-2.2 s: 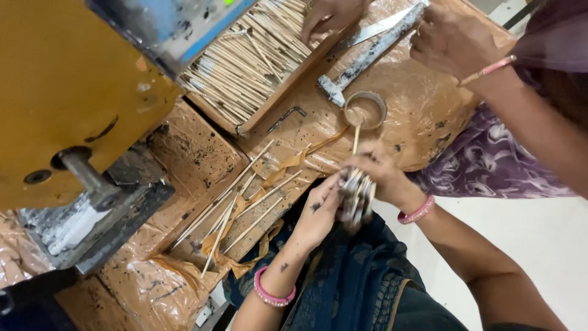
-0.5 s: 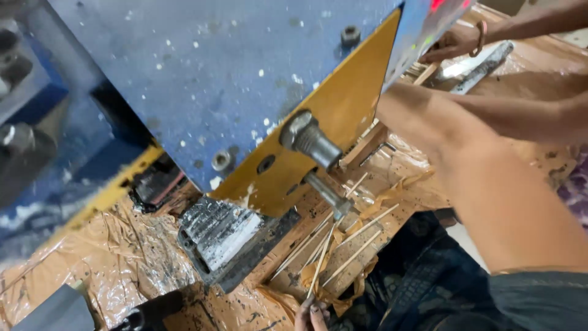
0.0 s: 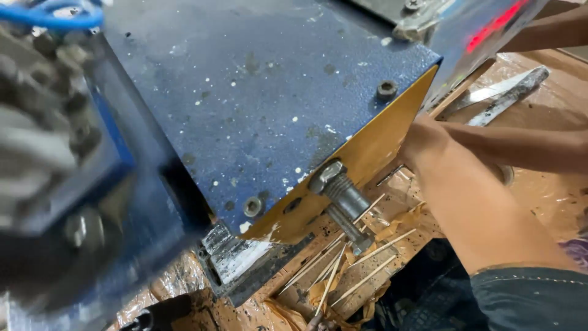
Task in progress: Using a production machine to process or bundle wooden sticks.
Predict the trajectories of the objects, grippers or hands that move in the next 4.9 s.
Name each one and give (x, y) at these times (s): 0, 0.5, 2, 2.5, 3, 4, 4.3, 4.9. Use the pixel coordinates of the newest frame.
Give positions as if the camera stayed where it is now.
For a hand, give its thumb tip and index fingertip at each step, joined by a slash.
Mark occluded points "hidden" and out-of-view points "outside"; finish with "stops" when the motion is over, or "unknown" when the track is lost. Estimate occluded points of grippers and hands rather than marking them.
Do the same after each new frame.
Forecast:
brown tape roll: (501, 173) (501, 173) (501, 173) (501, 173) (501, 173) (501, 173) (501, 173) (457, 170)
crumpled brown tape strip: (354, 253) (354, 253) (354, 253) (354, 253) (358, 221) (384, 251) (395, 285) (376, 263)
wooden paintbrush: hidden (320, 275) (285, 251) (331, 233) hidden hidden hidden hidden
wooden paintbrush: (364, 280) (364, 280) (364, 280) (364, 280) (371, 249) (384, 259) (393, 286) (399, 247)
wooden paintbrush: (382, 248) (382, 248) hidden (379, 224) (412, 214) (428, 240) (436, 254) (430, 227)
right hand: (404, 125)/(396, 115) (348, 104)/(337, 93) (370, 209)/(356, 207) (389, 220)/(381, 212) (385, 241)/(375, 224) (414, 246)/(399, 238) (419, 262)/(402, 256) (412, 226)/(403, 217)

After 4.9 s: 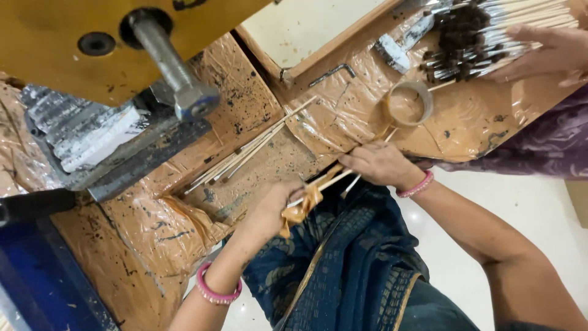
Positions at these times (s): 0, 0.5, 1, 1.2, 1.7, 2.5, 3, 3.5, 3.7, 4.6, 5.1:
brown tape roll: (409, 104) (365, 120) (405, 105) (404, 107) (392, 105) (406, 108) (413, 106) (354, 47) (343, 54) (262, 286) (257, 108)
crumpled brown tape strip: (303, 202) (301, 199) (330, 162) (330, 164) (333, 178) (320, 202) (344, 201) (342, 183) (319, 206) (212, 278) (86, 223)
wooden paintbrush: (323, 186) (346, 175) (388, 133) (376, 137) (355, 135) hidden hidden hidden hidden hidden hidden
wooden paintbrush: (366, 167) (396, 152) (450, 123) (438, 131) (418, 133) hidden hidden hidden hidden hidden hidden
left hand: (304, 195)/(304, 197) (268, 198)/(273, 200) (223, 194)/(225, 170) (302, 187)/(286, 154) (328, 194)/(323, 160) (262, 184)/(255, 176) (267, 179)/(257, 174) (264, 234)/(261, 227) (325, 238)/(323, 215) (193, 308)/(168, 251) (88, 227)/(85, 212)
right hand: (349, 166)/(342, 156) (377, 154)/(367, 149) (430, 126)/(405, 115) (435, 132)/(405, 113) (424, 123)/(378, 108) (314, 133)/(302, 122) (402, 133)/(414, 118) (309, 55)/outside (300, 66)/outside (285, 299)/(246, 256) (259, 94)/(257, 86)

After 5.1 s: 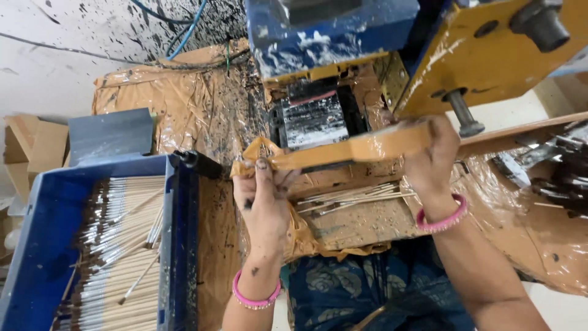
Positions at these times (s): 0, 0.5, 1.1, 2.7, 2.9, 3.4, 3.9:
brown tape roll: (400, 140) hidden hidden (487, 165) (481, 161) stops
crumpled brown tape strip: (266, 158) (263, 110) (281, 113) (294, 200) (257, 230) (370, 259) (417, 261)
left hand: (259, 162)/(259, 153) (249, 114)/(259, 109) (244, 104)/(254, 100) (232, 245)/(225, 238) (256, 263)/(242, 269) (354, 289)/(369, 306) outside/(486, 273)
right hand: (402, 132)/(406, 127) (419, 84)/(411, 80) (442, 110)/(431, 97) (471, 191)/(465, 175) (411, 225)/(414, 206) (384, 255)/(370, 253) (441, 312)/(443, 305)

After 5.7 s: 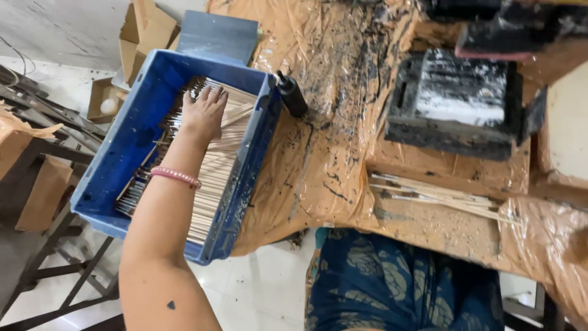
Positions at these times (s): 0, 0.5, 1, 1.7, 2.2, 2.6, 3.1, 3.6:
bundle of paintbrushes: (219, 103) (227, 102) (194, 97) (322, 185) (339, 179) (350, 186) (317, 182) (326, 185)
left hand: (214, 139)/(223, 91) (229, 115)/(234, 95) (188, 94)/(189, 88) (343, 207)/(319, 170) (330, 206)/(322, 188) (327, 215)/(319, 192) (350, 220)/(345, 210) (330, 194)/(329, 176)

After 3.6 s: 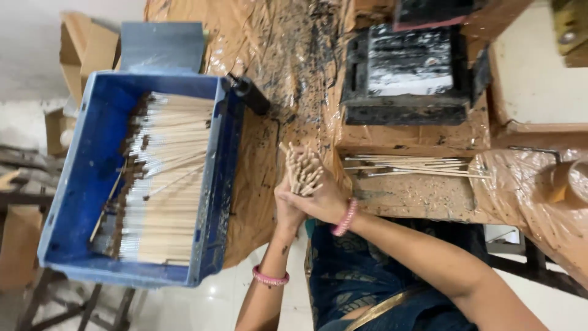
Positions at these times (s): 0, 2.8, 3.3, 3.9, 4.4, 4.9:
bundle of paintbrushes: (302, 172) hidden hidden (262, 188) (257, 124) (309, 38)
wooden paintbrush: hidden hidden hidden (324, 145) (382, 165) (415, 94)
right hand: (287, 198)/(293, 156) outside outside outside (465, 180)/(449, 163) (487, 133)/(488, 95)

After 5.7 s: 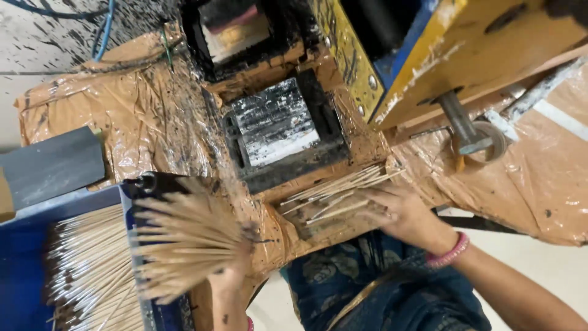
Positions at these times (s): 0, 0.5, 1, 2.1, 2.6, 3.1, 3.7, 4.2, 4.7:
bundle of paintbrushes: (191, 241) (127, 144) (167, 125) (141, 119) (149, 136) (208, 239) (143, 121) (146, 161) (234, 237)
wooden paintbrush: (340, 211) (350, 219) stops
wooden paintbrush: hidden (253, 143) (280, 128) hidden hidden hidden hidden hidden hidden
wooden paintbrush: hidden hidden hidden (256, 128) (269, 124) hidden hidden hidden hidden
wooden paintbrush: hidden hidden hidden hidden hidden (271, 193) (263, 126) (263, 136) hidden
left hand: (242, 228)/(236, 217) (201, 170)/(199, 162) (227, 148)/(223, 150) (206, 152)/(204, 144) (217, 150)/(197, 148) (228, 217)/(227, 211) (208, 150)/(203, 138) (208, 170)/(198, 164) (235, 223)/(233, 212)
right hand: (371, 213)/(358, 188) (323, 135)/(297, 125) (347, 125)/(329, 106) (322, 124)/(299, 109) (348, 127)/(324, 107) (363, 173)/(360, 153) (338, 121)/(307, 98) (351, 132)/(326, 118) (347, 181)/(337, 158)

